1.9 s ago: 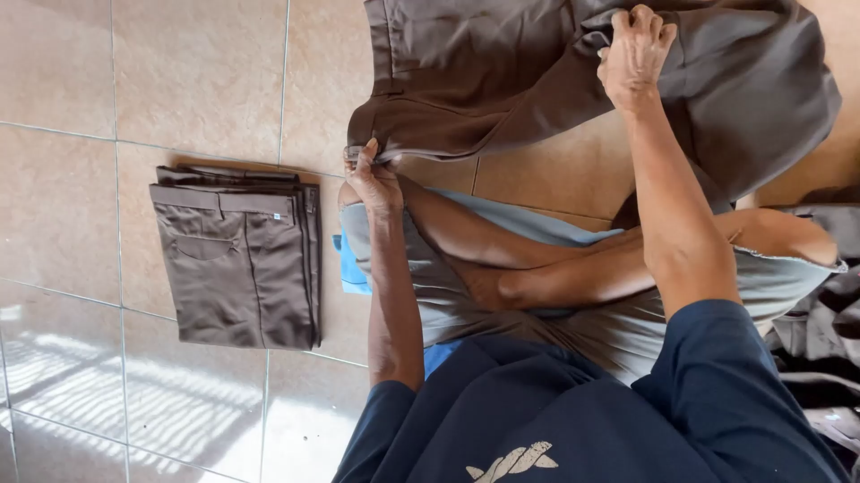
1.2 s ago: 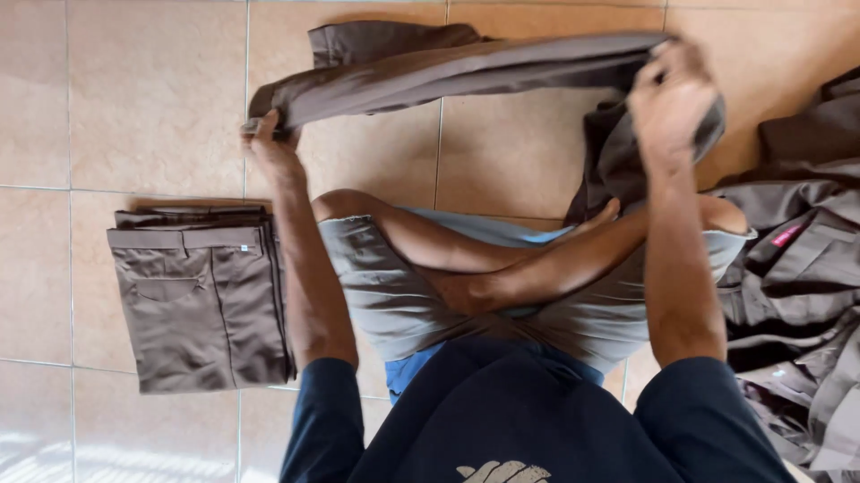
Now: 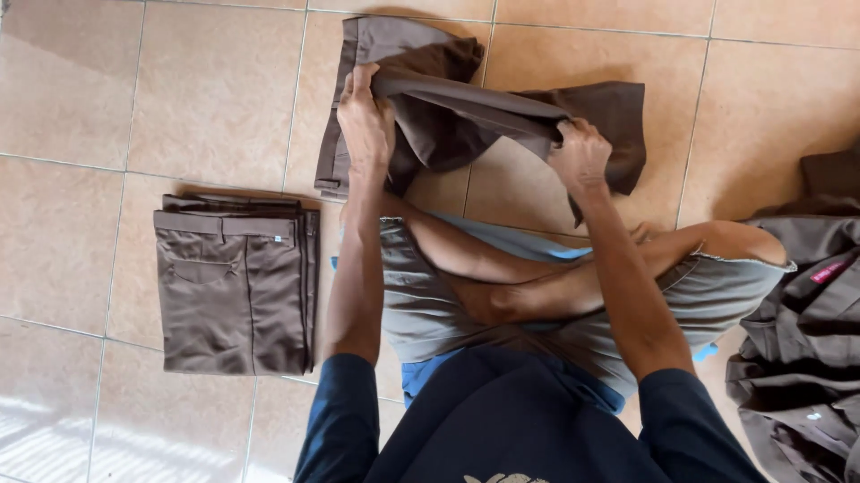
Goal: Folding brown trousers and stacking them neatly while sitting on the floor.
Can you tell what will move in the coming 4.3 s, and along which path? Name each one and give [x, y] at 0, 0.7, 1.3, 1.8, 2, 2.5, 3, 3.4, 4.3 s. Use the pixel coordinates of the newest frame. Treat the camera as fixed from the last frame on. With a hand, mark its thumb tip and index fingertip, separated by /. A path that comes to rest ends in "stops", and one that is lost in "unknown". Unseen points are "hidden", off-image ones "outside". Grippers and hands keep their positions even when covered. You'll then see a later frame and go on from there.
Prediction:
left hand: [373, 105]/[375, 69] [347, 169]/[348, 156] [416, 170]/[410, 159] [403, 157]/[400, 126] [421, 121]/[423, 102] [437, 49]/[441, 44] [443, 48]/[445, 46] [443, 67]/[441, 47] [445, 162]/[444, 164]
right hand: [561, 140]/[562, 130] [585, 158]/[586, 159] [625, 130]/[640, 126] [615, 146]/[625, 143] [621, 137]/[630, 137] [626, 137]/[630, 135] [612, 148]/[618, 155] [608, 141]/[610, 162] [606, 147]/[635, 145]

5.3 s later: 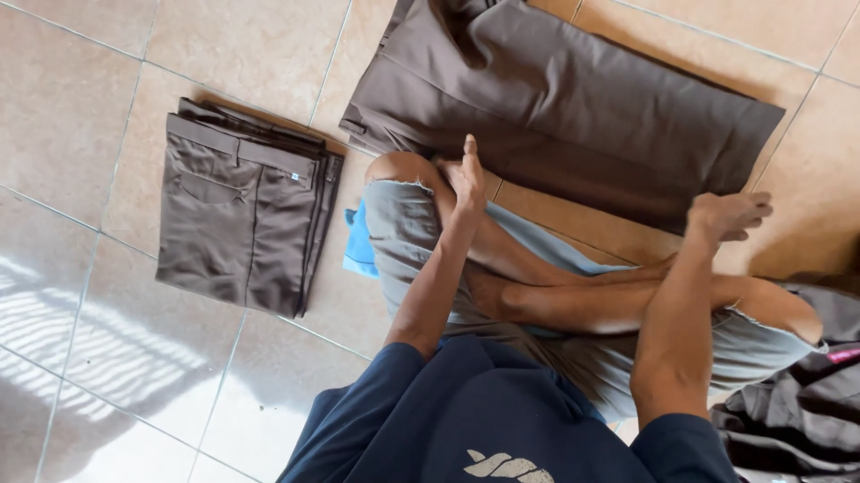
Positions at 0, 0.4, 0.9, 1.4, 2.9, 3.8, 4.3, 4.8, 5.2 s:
brown trousers: [551, 110] [545, 106] [548, 110] [544, 112] [557, 111] [492, 89] [497, 94] [538, 99] [549, 96]
left hand: [468, 140]/[460, 156] [453, 137]/[442, 139] [481, 152]/[472, 161] [485, 166]/[478, 170] [498, 169]/[503, 158] [577, 228]/[570, 227] [576, 225]/[571, 226] [526, 148]/[510, 132] [550, 159]/[536, 152]
right hand: [712, 204]/[752, 191] [686, 181]/[701, 170] [710, 184]/[718, 197] [715, 190]/[719, 196] [738, 176]/[735, 178] [528, 64]/[527, 48] [614, 149]/[624, 150] [708, 185]/[716, 193] [714, 190]/[730, 195]

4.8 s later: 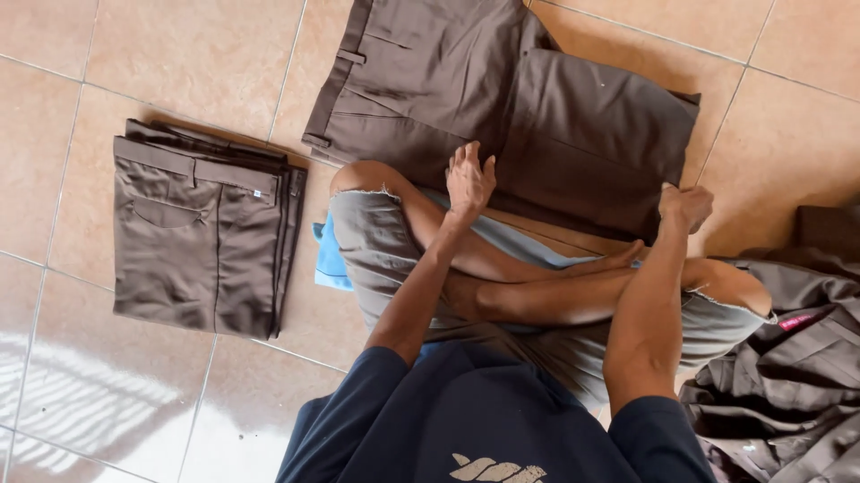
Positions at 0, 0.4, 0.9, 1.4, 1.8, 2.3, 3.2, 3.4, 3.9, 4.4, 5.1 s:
brown trousers: [504, 114] [514, 110] [503, 108] [510, 110] [511, 107] [524, 104] [518, 106] [527, 109] [432, 86] [506, 77] [540, 88]
left hand: [496, 162]/[480, 148] [520, 172]/[505, 166] [507, 171]/[496, 166] [499, 167]/[490, 164] [515, 159]/[510, 131] [535, 161]/[533, 131] [530, 150]/[527, 142] [539, 154]/[538, 141] [467, 128]/[493, 130] [503, 160]/[502, 170] [466, 135]/[443, 132]
right hand: [669, 188]/[677, 195] [674, 193]/[690, 196] [656, 111]/[684, 82] [691, 137]/[700, 120] [672, 156]/[685, 159] [554, 141]/[576, 114] [723, 149]/[730, 147] [739, 85]/[751, 86] [493, 85]/[505, 78] [596, 110]/[615, 110] [511, 106]/[521, 101]

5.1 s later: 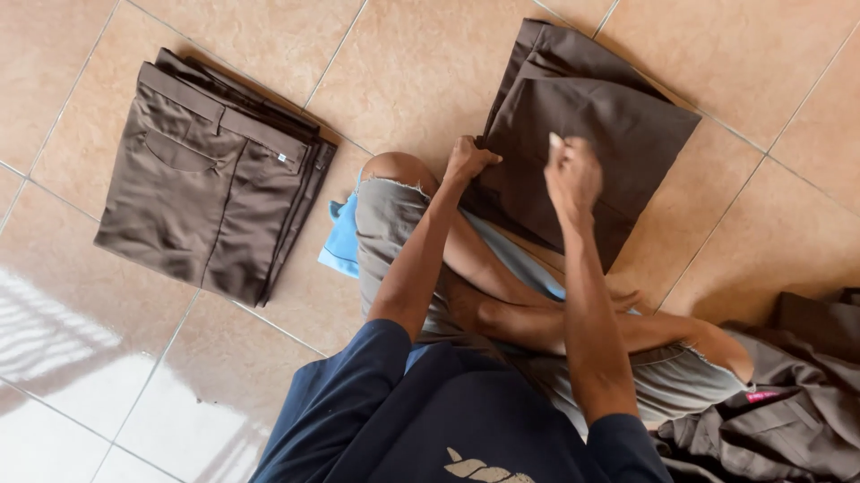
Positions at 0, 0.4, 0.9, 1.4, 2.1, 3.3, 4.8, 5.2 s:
brown trousers: [585, 134] [600, 152] [663, 158] [611, 167] [595, 172] [162, 333] hidden hidden
left hand: [500, 160]/[477, 150] [526, 190]/[519, 192] [496, 138]/[494, 144] [523, 146]/[492, 137] [519, 135]/[516, 115] [152, 394]/[143, 390] outside outside
right hand: [559, 146]/[568, 144] [524, 152]/[536, 139] [739, 178]/[766, 135] [648, 214]/[666, 223] [670, 194]/[677, 183] [209, 256]/[185, 239] outside outside

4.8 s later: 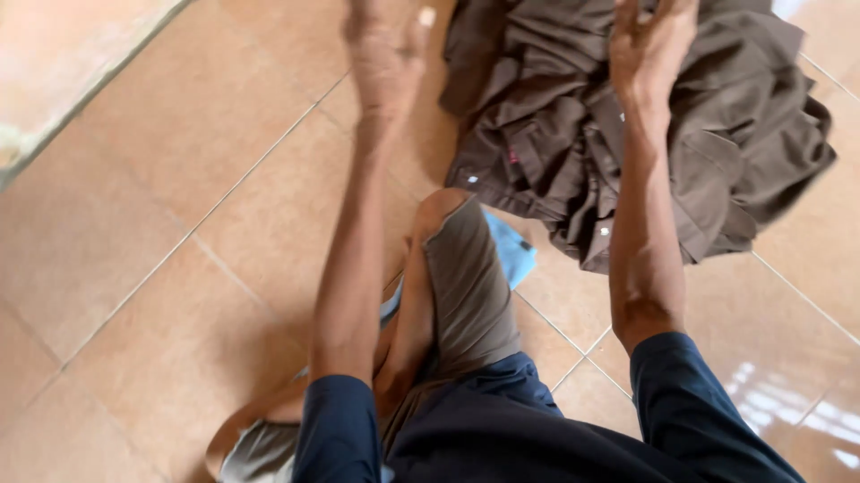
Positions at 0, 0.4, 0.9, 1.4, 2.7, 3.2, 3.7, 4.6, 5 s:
brown trousers: [672, 94] [694, 64] [698, 59] [422, 37] [159, 365] [274, 290] [291, 271] [267, 261] [265, 254]
left hand: [424, 23]/outside [596, 148]/[611, 120] [606, 81]/[572, 94] [279, 71]/[255, 50] [120, 374]/[52, 393] [378, 294]/[352, 291] [366, 300]/[345, 292] [294, 307]/[266, 303] [279, 269]/[236, 276]
right hand: outside [634, 123]/[674, 103] [605, 111]/[605, 102] [507, 96]/[523, 62] [296, 310]/[293, 295] [329, 220]/[334, 189] [318, 218]/[334, 187] [329, 182]/[345, 163] [354, 285]/[346, 274]

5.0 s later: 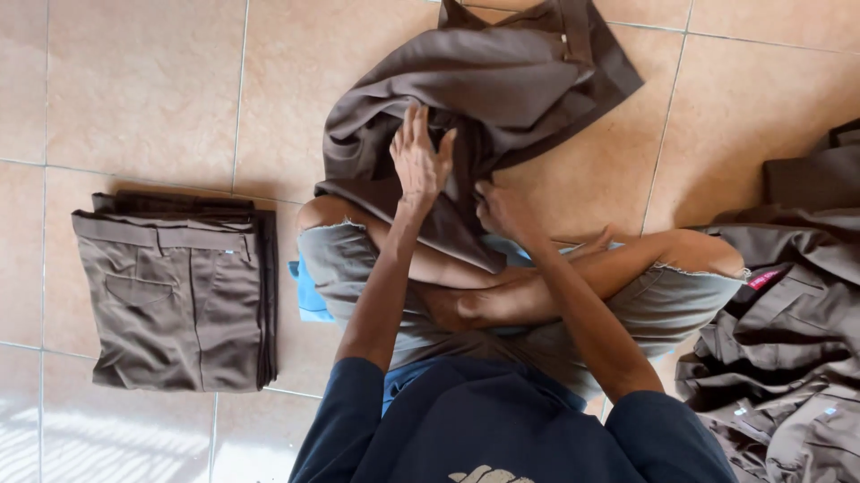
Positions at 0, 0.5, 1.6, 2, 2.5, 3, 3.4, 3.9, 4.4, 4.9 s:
brown trousers: [464, 114] [454, 129] [450, 143] [515, 142] [463, 145] [458, 150] [458, 120] [460, 137] [473, 149] [451, 180]
left hand: [458, 137]/[428, 105] [454, 138]/[454, 137] [470, 224]/[436, 169] [428, 148]/[437, 105] [382, 175]/[403, 155] [462, 155]/[443, 139] [497, 85]/[480, 83] [465, 189]/[448, 166] [483, 209]/[468, 182] [542, 263]/[550, 195]
right hand: [483, 209]/[484, 194] [563, 156]/[602, 102] [540, 181]/[540, 154] [631, 127]/[639, 127] [523, 238]/[533, 239] [528, 189]/[549, 194] [572, 91]/[579, 99] [555, 153]/[561, 146] [578, 179]/[587, 152] [567, 253]/[556, 241]

